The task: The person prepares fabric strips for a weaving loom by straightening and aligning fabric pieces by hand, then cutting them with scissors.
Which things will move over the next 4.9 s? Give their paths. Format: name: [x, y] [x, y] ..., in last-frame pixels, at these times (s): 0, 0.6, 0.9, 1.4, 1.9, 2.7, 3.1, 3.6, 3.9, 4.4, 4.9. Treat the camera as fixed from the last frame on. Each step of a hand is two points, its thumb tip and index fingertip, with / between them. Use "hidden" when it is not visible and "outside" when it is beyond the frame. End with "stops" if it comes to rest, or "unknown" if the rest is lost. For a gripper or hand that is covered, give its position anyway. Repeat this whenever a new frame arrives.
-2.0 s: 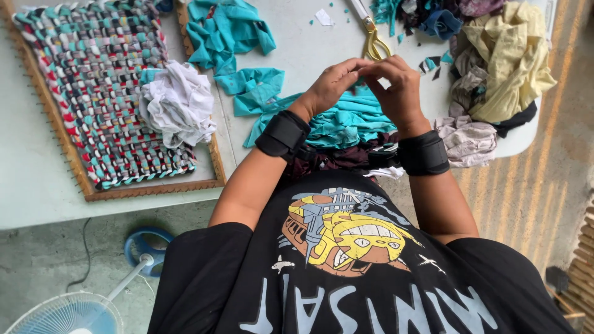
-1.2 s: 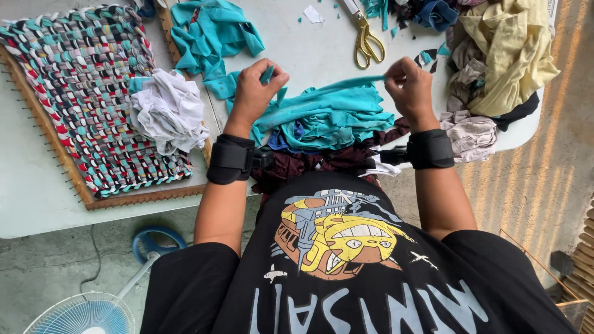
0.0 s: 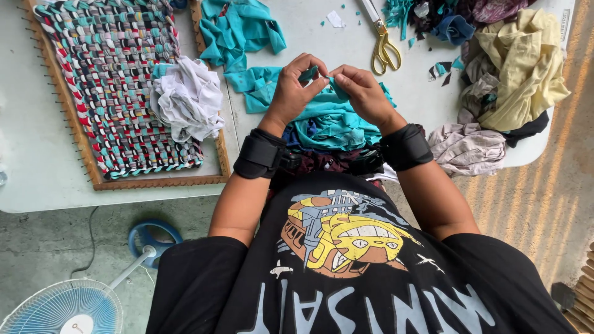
teal fabric strip: [340, 91] [351, 94] [347, 90] [349, 92] [344, 95] [344, 95] [345, 97] [336, 98] [327, 95] [338, 98] [336, 98]
left hand: [326, 81]/[323, 77] [327, 91]/[324, 71] [329, 94]/[325, 72] [334, 84]/[332, 84] [338, 83]/[337, 77] [336, 84]/[330, 81] [337, 83]/[335, 78] [330, 79]/[329, 76] [325, 75]/[325, 74] [339, 88]/[336, 84] [334, 88]/[335, 85]
right hand: [338, 77]/[328, 79] [347, 77]/[348, 78] [352, 70]/[353, 73] [350, 73]/[351, 73] [342, 81]/[343, 81] [345, 76]/[347, 77] [344, 73]/[341, 74] [333, 87]/[339, 79] [333, 98]/[336, 92] [342, 83]/[345, 81] [337, 87]/[342, 79]

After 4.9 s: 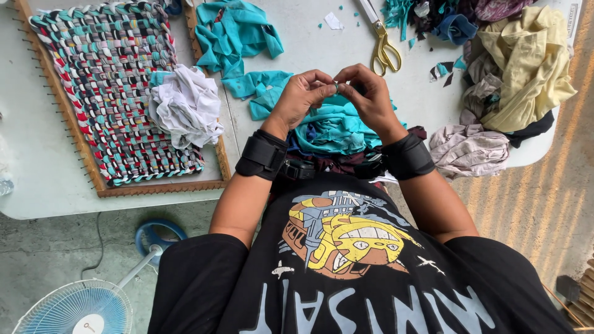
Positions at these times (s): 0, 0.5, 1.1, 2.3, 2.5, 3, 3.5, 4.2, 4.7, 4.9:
left hand: [333, 89]/[335, 86] [336, 92]/[334, 87] [334, 87]/[332, 85] [331, 83]/[332, 84] [333, 81]/[332, 81] [340, 85]/[335, 82] [326, 96]/[318, 93] [331, 102]/[338, 93] [333, 92]/[338, 106] [334, 92]/[334, 103]
right hand: [337, 89]/[341, 81] [342, 87]/[345, 82] [338, 90]/[340, 85] [341, 87]/[342, 83] [345, 92]/[345, 88] [349, 79]/[341, 86] [341, 97]/[344, 106] [340, 93]/[346, 96] [332, 100]/[341, 94] [335, 100]/[347, 96]

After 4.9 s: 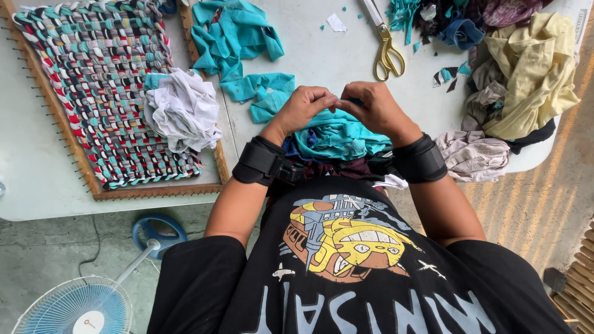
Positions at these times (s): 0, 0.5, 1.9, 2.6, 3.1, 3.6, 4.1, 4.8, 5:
gold-handled scissors: [384, 34] [391, 33] [342, 90] [351, 94] [355, 53] [340, 43] [343, 90] [360, 83] [383, 74]
teal fabric strip: [262, 91] [252, 86] [249, 91] [253, 93] [251, 94] [252, 90] [246, 97] [249, 101] [246, 103]
teal fabric strip: [334, 115] [332, 115] [317, 111] [321, 107] [324, 106] [326, 105] [318, 116] [323, 119] [329, 124]
left hand: [335, 99]/[335, 110] [317, 86]/[315, 84] [317, 66]/[317, 63] [325, 67]/[325, 66] [319, 81]/[329, 65] [328, 83]/[332, 64] [318, 59]/[314, 54] [319, 70]/[316, 66] [312, 87]/[309, 81]
right hand: [336, 107]/[348, 104] [380, 74]/[383, 65] [347, 127]/[348, 86] [353, 120]/[356, 93] [342, 88]/[350, 54] [334, 80]/[346, 43] [345, 120]/[354, 83] [359, 114]/[366, 85] [383, 102]/[391, 73]

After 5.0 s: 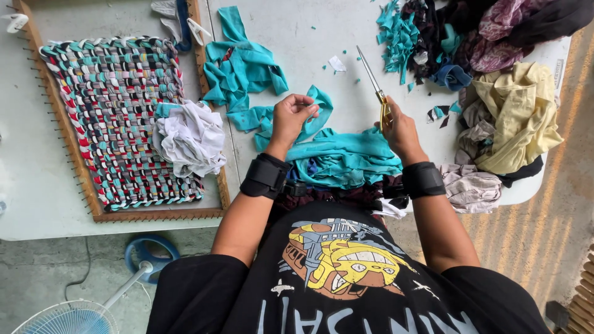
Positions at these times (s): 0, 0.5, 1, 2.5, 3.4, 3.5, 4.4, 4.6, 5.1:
teal fabric strip: [254, 119] [244, 114] [249, 107] [261, 110] stops
teal fabric strip: [329, 142] [312, 117] [289, 98] [302, 97] [241, 92] [250, 89] [243, 95] [235, 94] [233, 94]
teal fabric strip: hidden hidden [317, 136] [317, 136] [317, 136] [317, 136] [317, 136] [323, 133] [318, 119]
left hand: [314, 107]/[311, 102] [306, 102]/[311, 77] [240, 81]/[237, 74] [250, 72]/[244, 76] [291, 95]/[288, 85] [306, 98]/[304, 88] [339, 95]/[336, 95] [294, 97]/[289, 96] [314, 98]/[315, 95]
right hand: [380, 123]/[387, 97] [377, 121]/[377, 90] [331, 126]/[332, 122] [369, 128]/[369, 117] [356, 89]/[360, 71] [356, 80]/[357, 64] [385, 103]/[386, 99] [370, 127]/[376, 127] [351, 105]/[351, 102]

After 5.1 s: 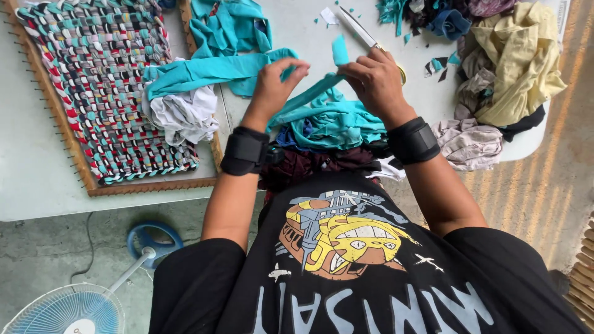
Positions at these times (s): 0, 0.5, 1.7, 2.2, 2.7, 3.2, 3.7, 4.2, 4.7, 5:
teal fabric strip: [218, 70] [217, 69] [233, 69] [221, 69] [217, 73] [215, 74] [225, 74] stops
teal fabric strip: [311, 93] [332, 71] [347, 70] [347, 101] [397, 65] [394, 98] [414, 109] stops
left hand: [306, 70]/[307, 66] [325, 52]/[328, 47] [220, 47]/[223, 45] [326, 105]/[338, 80] [291, 83]/[290, 85] [282, 88]/[283, 82] [317, 96]/[318, 89] [314, 89]/[310, 79] [320, 93]/[313, 60] [322, 94]/[315, 62]
right hand: [346, 76]/[346, 74] [333, 90]/[342, 69] [452, 84]/[454, 88] [371, 110]/[369, 105] [473, 53]/[467, 58] [463, 96]/[462, 95] [326, 66]/[314, 76] [320, 82]/[319, 91] [338, 76]/[339, 76] [340, 72]/[342, 74]

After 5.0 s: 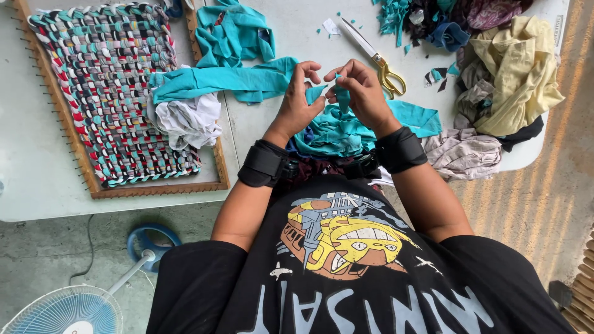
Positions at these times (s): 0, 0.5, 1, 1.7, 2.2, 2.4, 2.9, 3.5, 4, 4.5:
left hand: [323, 100]/[317, 67] [328, 88]/[326, 88] [334, 86]/[333, 78] [326, 86]/[323, 84] [324, 83]/[319, 80] [320, 78]/[323, 75] [318, 75]/[320, 74] [329, 85]/[329, 81] [323, 84]/[325, 81] [328, 92]/[324, 89]
right hand: [341, 78]/[343, 80] [341, 73]/[344, 75] [334, 86]/[337, 83] [337, 77]/[339, 77] [331, 82]/[332, 71] [324, 91]/[327, 75] [326, 95]/[325, 90] [334, 82]/[332, 80] [328, 85]/[325, 77] [331, 87]/[334, 83]

